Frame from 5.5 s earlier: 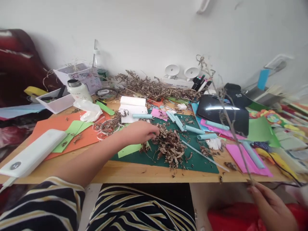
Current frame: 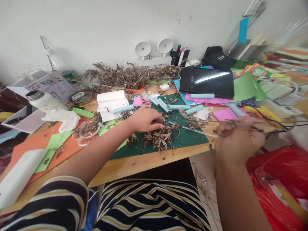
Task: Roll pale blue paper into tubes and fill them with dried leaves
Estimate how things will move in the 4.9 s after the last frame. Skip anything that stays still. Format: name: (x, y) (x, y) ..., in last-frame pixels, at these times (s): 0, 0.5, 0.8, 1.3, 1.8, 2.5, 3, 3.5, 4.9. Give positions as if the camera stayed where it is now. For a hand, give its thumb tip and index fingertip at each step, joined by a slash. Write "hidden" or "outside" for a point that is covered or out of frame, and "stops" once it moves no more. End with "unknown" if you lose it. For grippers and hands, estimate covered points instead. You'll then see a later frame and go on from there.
thin dried leafy twig: (238, 124) (203, 97) (194, 108) hidden hidden hidden hidden hidden hidden
small pile of dried leaves: (159, 136) (159, 136) (159, 136) (159, 136) (159, 136) (159, 136) (159, 136) (150, 125) (149, 120)
left hand: (160, 125)/(157, 122) (206, 97)/(199, 109) (189, 80)/(188, 96) (162, 75)/(162, 81) (146, 94)/(145, 95) (116, 89)/(115, 90) (163, 109)/(155, 117) (129, 111)/(129, 112) (134, 136)/(138, 131)
right hand: (259, 114)/(243, 124) (197, 104)/(187, 116) (198, 112)/(185, 113) (181, 113)/(181, 124) (170, 135)/(170, 127) (182, 125)/(179, 123) (187, 126)/(181, 126) (153, 145)/(152, 146) (156, 135)/(154, 134)

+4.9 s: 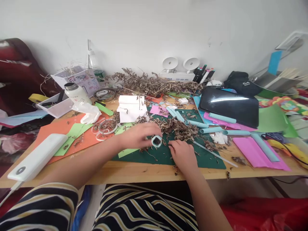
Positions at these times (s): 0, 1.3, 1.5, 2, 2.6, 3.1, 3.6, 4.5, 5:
pale blue paper tube: (156, 141) (170, 205) (173, 207) (162, 169) (161, 170) (156, 163) (152, 161) (157, 136) (159, 143)
clump of dried leaves: hidden hidden hidden hidden hidden hidden (191, 138) (171, 139) (172, 143)
left hand: (157, 143)/(161, 139) (179, 207)/(174, 193) (179, 209)/(165, 187) (157, 154)/(164, 169) (155, 156)/(162, 169) (158, 173)/(160, 166) (157, 161)/(160, 165) (168, 137)/(163, 139) (169, 143)/(165, 144)
right hand: (171, 146)/(169, 145) (174, 148)/(173, 149) (180, 145)/(178, 146) (174, 172)/(170, 171) (168, 179)/(165, 174) (178, 153)/(177, 143) (188, 135)/(189, 132) (176, 140)/(177, 136) (174, 147)/(176, 141)

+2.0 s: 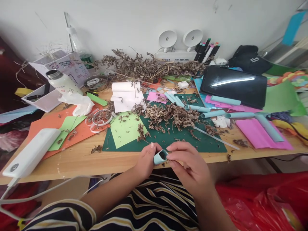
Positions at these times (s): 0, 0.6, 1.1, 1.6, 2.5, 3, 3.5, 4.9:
pale blue paper tube: (160, 157) (159, 158) (153, 152) (148, 150) (153, 123) (156, 131) (164, 139) (164, 140)
clump of dried leaves: hidden hidden hidden (191, 123) (168, 126) (170, 130) (173, 133) (174, 134)
left hand: (154, 143)/(162, 156) (152, 144)/(160, 157) (155, 163)/(158, 154) (153, 150)/(157, 153) (165, 124)/(160, 127) (166, 130)/(163, 132) (175, 142)/(174, 127) (169, 138)/(178, 130)
right hand: (173, 160)/(168, 160) (165, 168)/(163, 163) (176, 140)/(175, 129) (188, 120)/(189, 117) (174, 127)/(175, 122) (173, 134)/(174, 127) (177, 133)/(178, 132) (177, 137)/(176, 132)

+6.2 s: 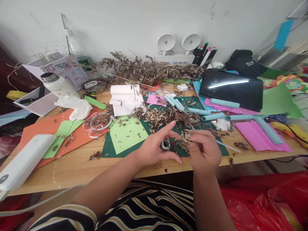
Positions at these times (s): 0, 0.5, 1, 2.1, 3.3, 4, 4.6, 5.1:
pale blue paper tube: (165, 144) (163, 148) (163, 148) (166, 148) (166, 149) stops
clump of dried leaves: (187, 138) (166, 146) (165, 147) (167, 145) (168, 146) (169, 147) hidden hidden
left hand: (182, 163)/(177, 121) (179, 172)/(173, 125) (177, 173)/(174, 125) (181, 172)/(179, 128) (175, 154)/(171, 143) (175, 154)/(169, 144) (177, 158)/(171, 145) (176, 157)/(171, 146)
right hand: (188, 140)/(186, 140) (171, 144)/(166, 146) (173, 147)/(166, 146) (178, 149)/(174, 150) (178, 154)/(168, 146) (181, 152)/(173, 144) (173, 157)/(167, 152) (176, 154)/(171, 149)

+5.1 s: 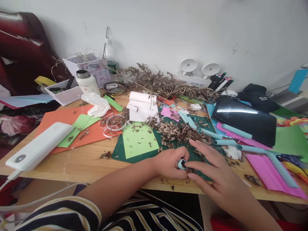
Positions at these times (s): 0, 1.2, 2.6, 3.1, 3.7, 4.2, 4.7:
pale blue paper tube: (182, 164) (175, 153) (172, 148) (169, 147) (176, 154) (176, 157) (178, 159)
small dried leaf sprig: hidden hidden (185, 147) (176, 147) (177, 153) (179, 155) (180, 158)
left hand: (189, 175)/(185, 162) (186, 159)/(178, 152) (183, 149)/(181, 147) (179, 150)/(176, 149) (184, 159)/(179, 151) (185, 161)/(188, 154) (186, 165)/(191, 154)

